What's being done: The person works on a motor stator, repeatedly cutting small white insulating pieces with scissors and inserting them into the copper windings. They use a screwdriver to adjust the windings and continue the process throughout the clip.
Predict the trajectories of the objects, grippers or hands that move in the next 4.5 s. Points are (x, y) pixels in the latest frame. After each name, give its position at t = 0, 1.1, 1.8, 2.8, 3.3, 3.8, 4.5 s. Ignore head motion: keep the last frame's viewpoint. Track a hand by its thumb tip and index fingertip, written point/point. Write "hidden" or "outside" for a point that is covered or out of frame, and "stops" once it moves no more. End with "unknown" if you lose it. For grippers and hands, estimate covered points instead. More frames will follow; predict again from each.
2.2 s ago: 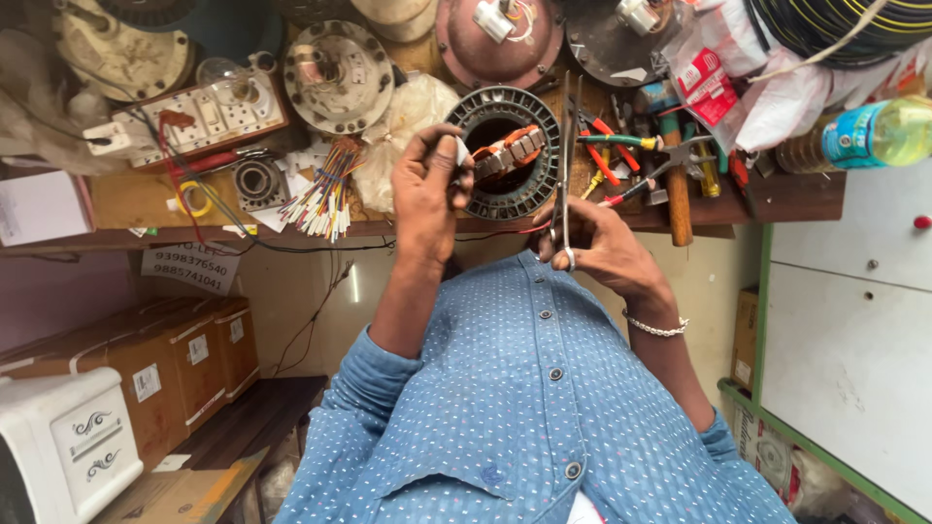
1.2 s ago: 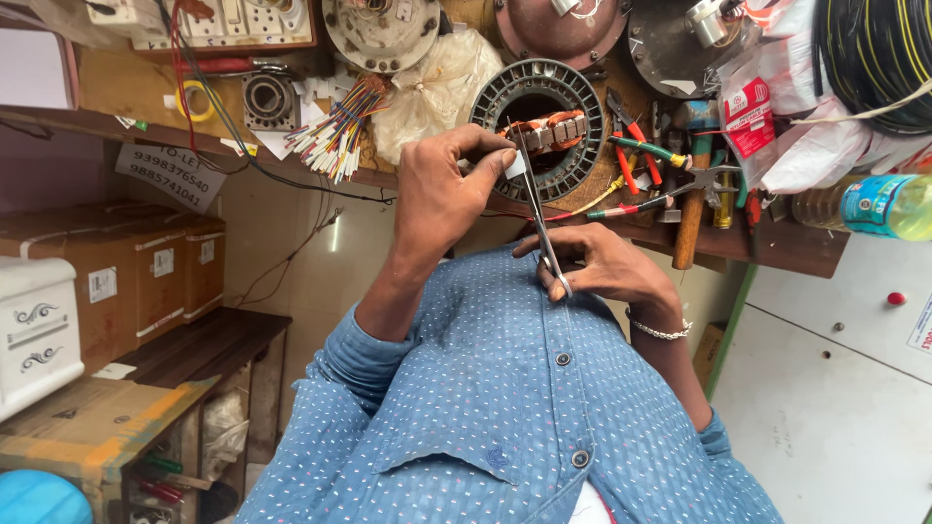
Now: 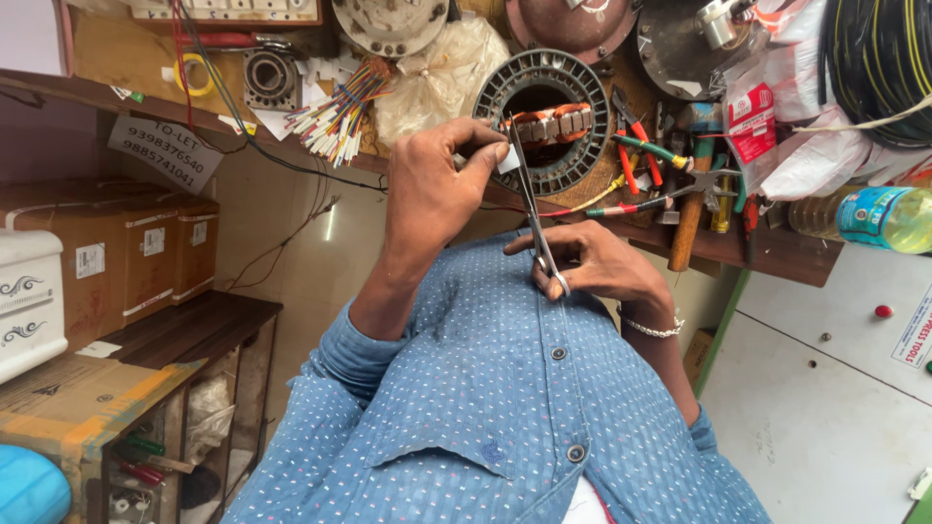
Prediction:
metal scissors: (532, 214) (667, 148) (615, 141) stops
small white insulating piece: (508, 160) (506, 144) (533, 184) (566, 200) (564, 193) (564, 192) (539, 214)
left hand: (498, 145)/(499, 136) (489, 131)/(494, 121) (521, 178)/(525, 173) (559, 199)/(559, 196) (563, 205)/(559, 191) (559, 200)/(559, 188) (531, 213)/(531, 212)
right hand: (538, 301)/(513, 258) (598, 204)/(592, 197) (607, 174)/(612, 152) (572, 202)/(584, 194) (570, 185)/(569, 182) (569, 196)/(581, 182) (545, 214)/(549, 217)

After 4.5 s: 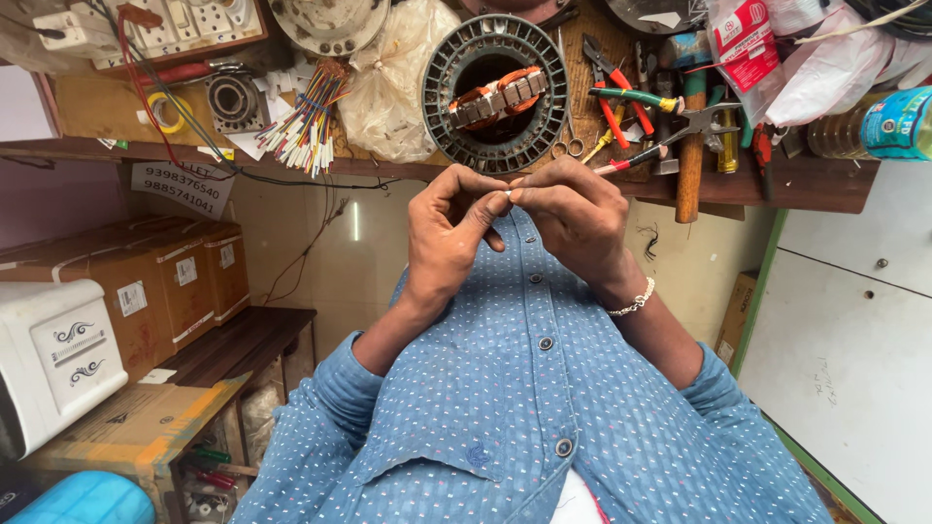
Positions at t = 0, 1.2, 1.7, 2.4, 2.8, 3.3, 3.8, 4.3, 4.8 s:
small white insulating piece: (510, 194) (510, 203) (496, 196) (500, 213) (562, 107) (527, 72) (513, 82) (522, 70) (514, 83)
copper-wound motor stator: (497, 99) (497, 99) (497, 99) (497, 99) (502, 102) (492, 80) stops
left hand: (501, 194)/(503, 192) (502, 216)/(506, 187) (493, 200)/(492, 196) (503, 212)/(497, 203) (502, 132)/(500, 67) (503, 104)/(498, 34) (494, 101)/(502, 40) (491, 98)/(503, 49) (489, 99)/(501, 50)
right hand: (515, 193)/(519, 196) (524, 199)/(527, 196) (514, 193)/(514, 190) (512, 215)/(511, 210) (562, 113)/(577, 110) (533, 72)/(538, 58) (528, 82)/(524, 76) (532, 67)/(535, 60) (530, 79)/(527, 72)

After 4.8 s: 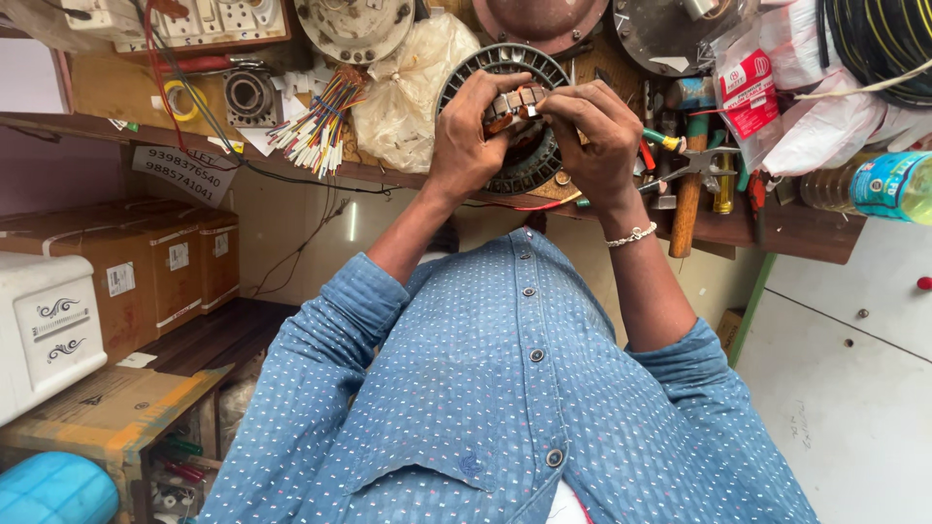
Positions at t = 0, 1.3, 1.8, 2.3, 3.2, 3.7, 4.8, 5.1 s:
left hand: (505, 123)/(522, 78) (512, 115)/(514, 73) (504, 122)/(516, 75) (517, 119)/(521, 72) (509, 131)/(526, 85) (523, 130)/(525, 90) (523, 126)/(512, 94) (521, 129)/(509, 96)
right hand: (547, 109)/(545, 102) (525, 117)/(520, 99) (528, 120)/(526, 110) (526, 118)/(536, 109) (567, 99)/(571, 73) (552, 97)/(540, 74) (557, 100)/(547, 78) (556, 103)/(541, 80)

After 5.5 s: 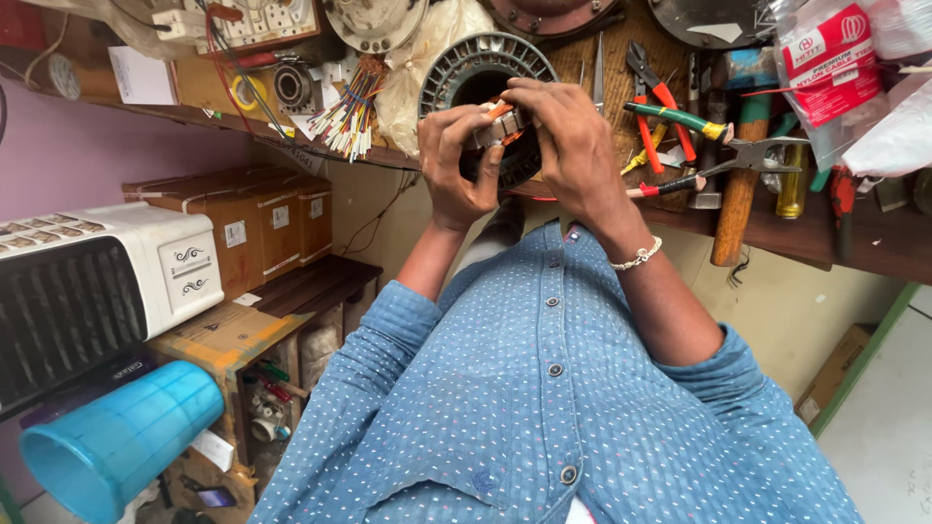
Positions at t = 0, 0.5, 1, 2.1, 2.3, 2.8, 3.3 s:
right hand: (537, 119)/(513, 91) (539, 128)/(518, 78) (540, 126)/(520, 80) (531, 130)/(522, 69) (530, 130)/(520, 88) (524, 133)/(515, 88) (521, 136)/(517, 86)

